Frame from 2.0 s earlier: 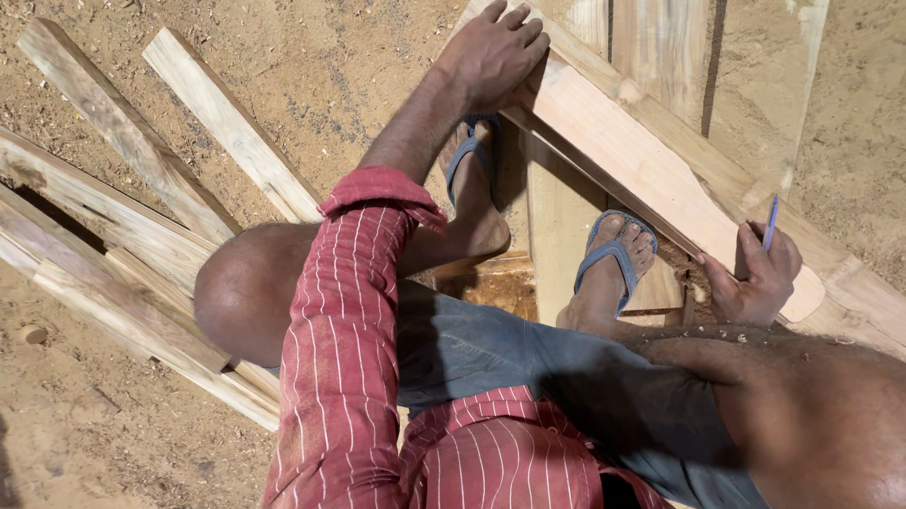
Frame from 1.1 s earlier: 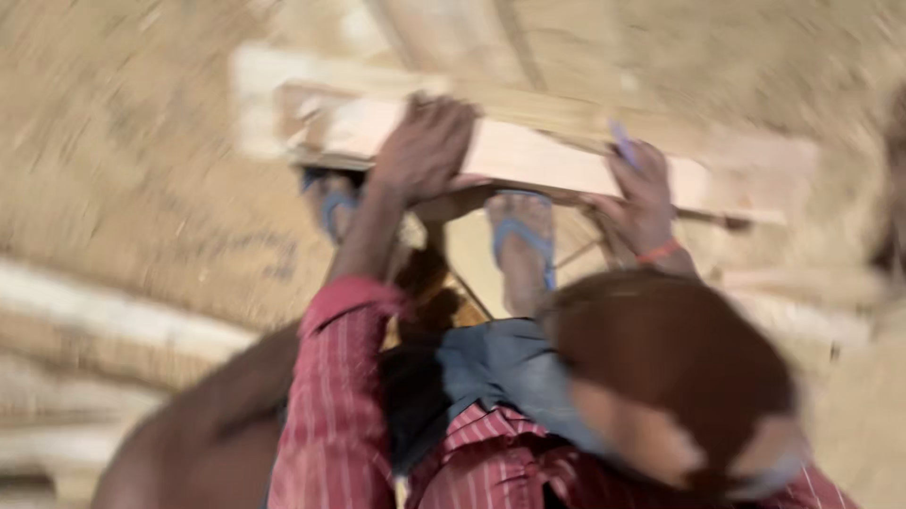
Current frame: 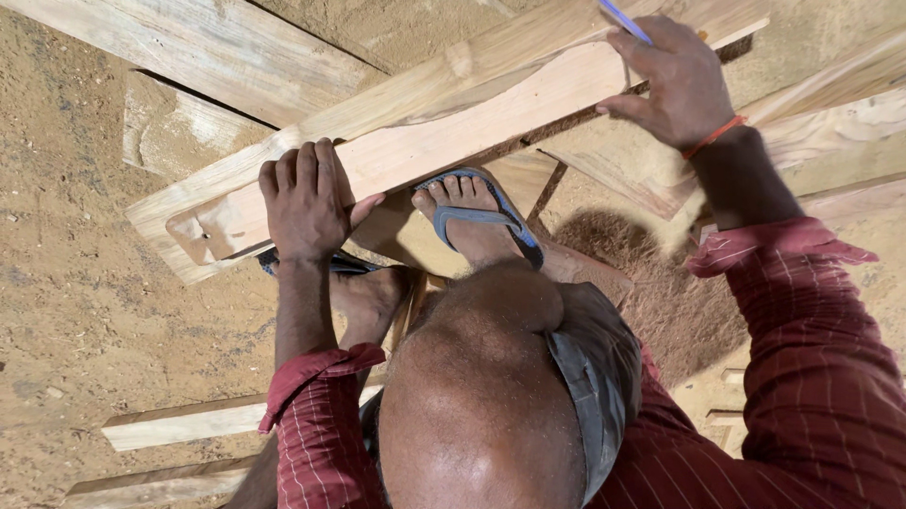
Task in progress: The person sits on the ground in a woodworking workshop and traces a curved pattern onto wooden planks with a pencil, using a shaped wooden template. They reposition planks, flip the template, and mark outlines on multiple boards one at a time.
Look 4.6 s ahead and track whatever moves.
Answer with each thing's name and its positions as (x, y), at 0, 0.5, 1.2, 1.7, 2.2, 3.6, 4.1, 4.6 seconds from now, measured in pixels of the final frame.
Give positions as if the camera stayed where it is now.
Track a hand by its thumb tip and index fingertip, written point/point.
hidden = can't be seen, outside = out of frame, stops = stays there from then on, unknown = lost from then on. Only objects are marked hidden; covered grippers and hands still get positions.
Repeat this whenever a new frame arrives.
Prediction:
curved wooden template: (402, 153) (401, 157) (416, 128) (371, 118) (365, 123) (361, 115) (361, 113) (376, 150)
blue pen: (627, 23) (594, 31) outside (414, 15) (144, 128) (146, 155) (197, 32) (532, 42)
left hand: (384, 196)/(320, 139) (384, 195)/(320, 139) (398, 166)/(337, 108) (397, 151)/(332, 91) (398, 142)/(347, 89) (405, 138)/(358, 86) (401, 142)/(342, 79) (392, 178)/(329, 125)
right hand: (596, 114)/(616, 39) (587, 119)/(592, 51) (578, 80)/(596, 4) (408, 3)/(402, 11) (135, 133)/(155, 133) (142, 137)/(158, 141) (199, 40)/(220, 55) (524, 35)/(520, 42)

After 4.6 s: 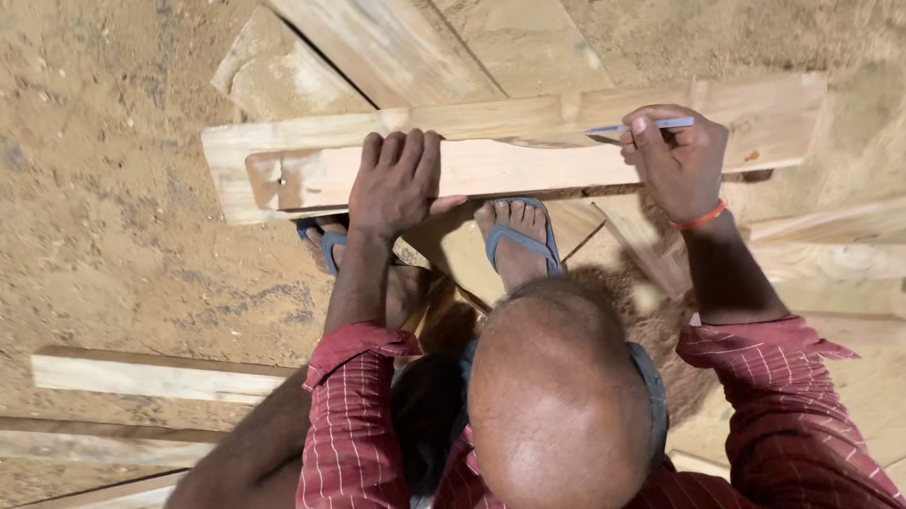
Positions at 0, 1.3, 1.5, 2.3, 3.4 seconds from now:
curved wooden template: (462, 168) (481, 167) (479, 171) (479, 177) (483, 179)
blue pen: (640, 127) (604, 133) (567, 141) (587, 150) (732, 152)
left hand: (466, 197)/(427, 132) (465, 198)/(424, 131) (462, 199)/(422, 136) (454, 205)/(416, 140) (448, 207)/(409, 144)
right hand: (637, 119)/(627, 123) (588, 127)/(589, 136) (561, 140)/(561, 144) (586, 145)/(583, 150) (737, 151)/(717, 156)

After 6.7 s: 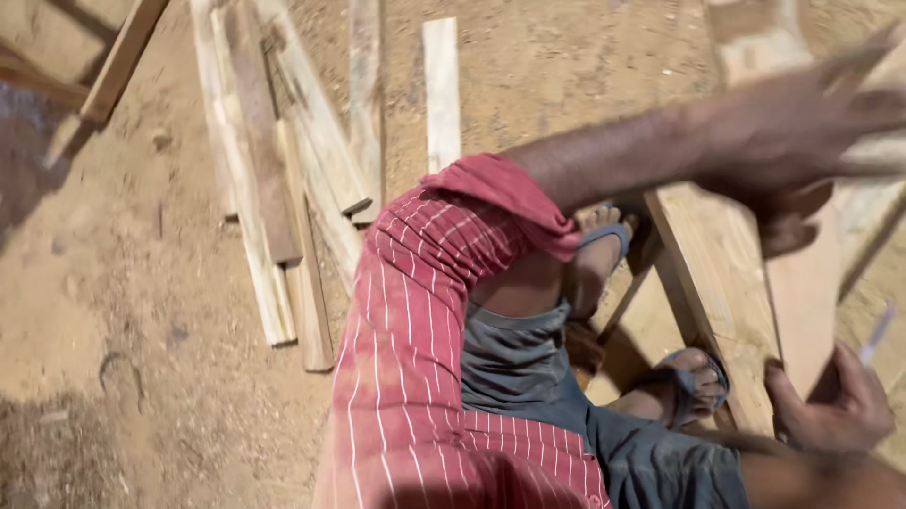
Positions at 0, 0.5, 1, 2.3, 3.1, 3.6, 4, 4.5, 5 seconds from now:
curved wooden template: (786, 198) (892, 341) (896, 331) outside (850, 388) (742, 320) (728, 314) (726, 310) (718, 322)
blue pen: (875, 336) (864, 423) (860, 418) (790, 481) outside (826, 448) (821, 406) (825, 418) (797, 420)
pale narrow wooden plank: (443, 120) (442, 156) (443, 159) (711, 254) (712, 298) (724, 337) stops
left hand: (800, 219)/outside (470, 206)/(420, 179) (469, 229)/(434, 216) (732, 295)/(673, 284) (738, 418)/(715, 424) (696, 312)/(690, 315) (678, 218)/(650, 185) (685, 193)/(666, 150) (671, 196)/(663, 158)
right hand: (768, 361)/(812, 341) (785, 413)/(794, 420) (795, 407)/(800, 418) (718, 450)/(761, 454) (738, 491)/(771, 493) (744, 450)/(794, 436) (737, 412)/(787, 402) (736, 413)/(786, 411) (721, 414)/(776, 409)

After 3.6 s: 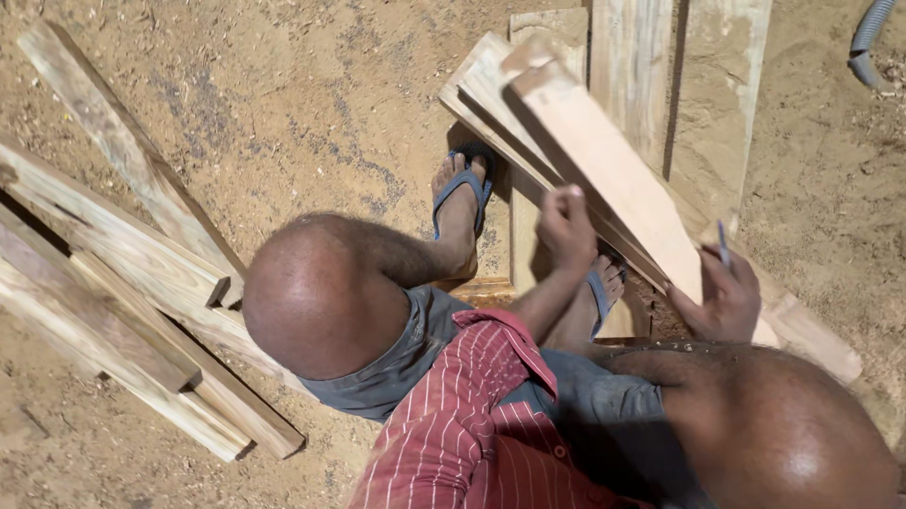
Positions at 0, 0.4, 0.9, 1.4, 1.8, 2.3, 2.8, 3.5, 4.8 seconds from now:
curved wooden template: (616, 177) (600, 180) (598, 177) (596, 192) (585, 205) (572, 217) (574, 221) (599, 212) (625, 212)
blue pen: (725, 249) (707, 216) (715, 223) (696, 237) (768, 311) (743, 327) (739, 325) (768, 310) (785, 303)
left hand: (577, 190)/(576, 195) (515, 115)/(473, 97) (507, 87)/(468, 54) (497, 97)/(468, 64) (469, 109)/(441, 77) (444, 105)/(413, 74) (444, 107)/(416, 75) (481, 101)/(464, 95) (495, 113)/(524, 58)
right hand: (669, 288)/(698, 254) (650, 258)/(681, 227) (650, 258)/(685, 234) (640, 267)/(677, 238) (676, 317)/(730, 303) (665, 337)/(726, 320) (668, 338)/(721, 321) (697, 336)/(739, 318) (708, 333)/(715, 316)

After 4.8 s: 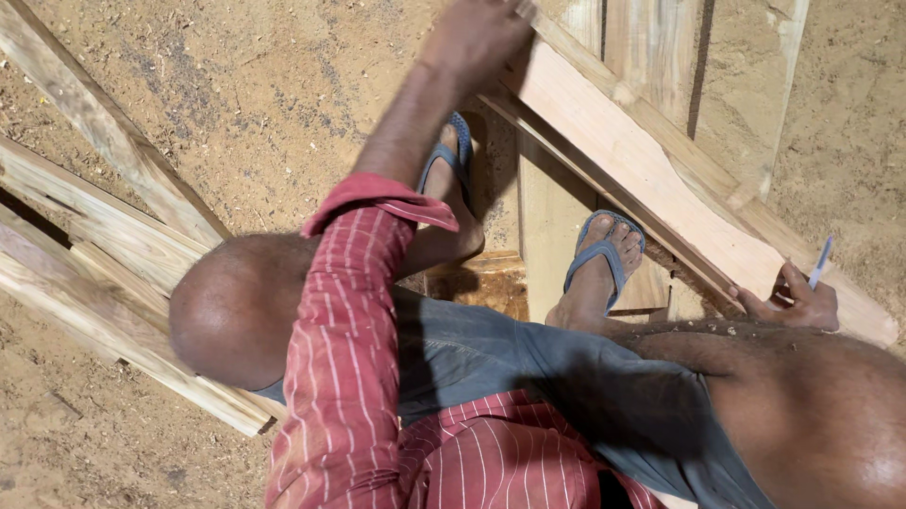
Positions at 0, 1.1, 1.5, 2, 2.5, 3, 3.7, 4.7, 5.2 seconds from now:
curved wooden template: (644, 173) (632, 152) (624, 161) (598, 167) (596, 189) (595, 191) (600, 195) (619, 159) (618, 138)
blue pen: (820, 264) (834, 260) (825, 265) (817, 300) (776, 327) (755, 322) (759, 321) (760, 246) (795, 202)
left hand: (499, 67)/outside (581, 138)/(588, 58) (573, 148)/(583, 66) (553, 156)/(559, 83) (528, 162)/(530, 86) (525, 161)/(524, 84) (522, 162)/(523, 85) (564, 154)/(573, 77) (573, 149)/(583, 69)
right hand: (732, 298)/(740, 280) (743, 281)/(798, 261) (737, 290)/(786, 270) (726, 314)/(779, 296) (703, 321)/(739, 315) (695, 317)/(735, 316) (694, 314)/(745, 317) (693, 264)/(723, 252) (730, 219)/(752, 194)

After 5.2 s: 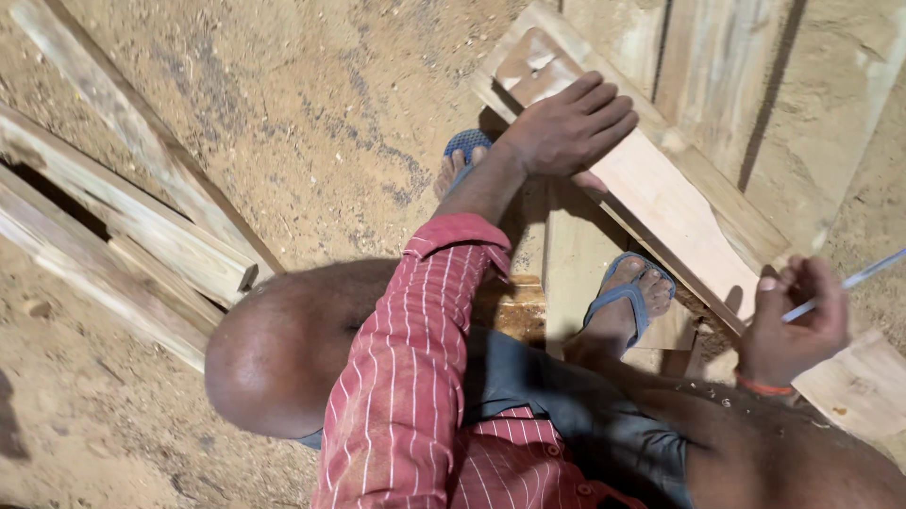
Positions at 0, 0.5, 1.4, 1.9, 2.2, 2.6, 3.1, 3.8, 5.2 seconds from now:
curved wooden template: (658, 191) (653, 187) (640, 172) (640, 149) (641, 147) (640, 146) (639, 146) (630, 159) (625, 196)
blue pen: (845, 284) (670, 56) outside outside outside outside outside outside (574, 18)
left hand: (608, 196)/(628, 110) (611, 191)/(636, 118) (616, 195)/(621, 133) (626, 191)/(626, 142) (625, 191)/(620, 147) (629, 189)/(625, 143) (628, 187)/(626, 142) (623, 190)/(627, 138) (600, 201)/(613, 138)
right hand: (769, 288)/(798, 267) (623, 95)/(630, 72) (517, 61)/(514, 9) (526, 55)/(533, 8) (526, 53)/(538, 12) (528, 51)/(534, 10) (527, 50)/(538, 16) (516, 58)/(517, 26) outside/(552, 19)

